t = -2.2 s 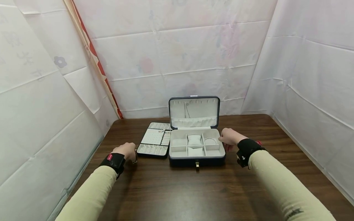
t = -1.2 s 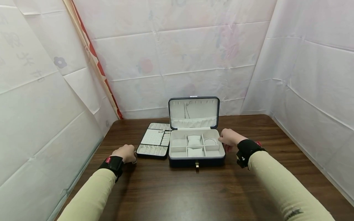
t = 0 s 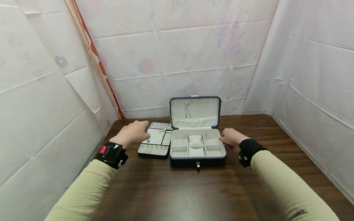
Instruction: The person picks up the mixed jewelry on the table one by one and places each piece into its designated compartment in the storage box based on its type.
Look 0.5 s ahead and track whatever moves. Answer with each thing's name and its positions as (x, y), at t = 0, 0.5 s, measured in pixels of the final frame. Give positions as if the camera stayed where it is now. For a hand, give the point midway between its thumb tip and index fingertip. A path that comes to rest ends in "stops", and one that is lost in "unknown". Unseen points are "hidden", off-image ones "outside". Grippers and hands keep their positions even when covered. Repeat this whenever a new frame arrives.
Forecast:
thin silver chain: (148, 139) (164, 139)
left hand: (140, 135) (155, 132)
right hand: (218, 143) (210, 131)

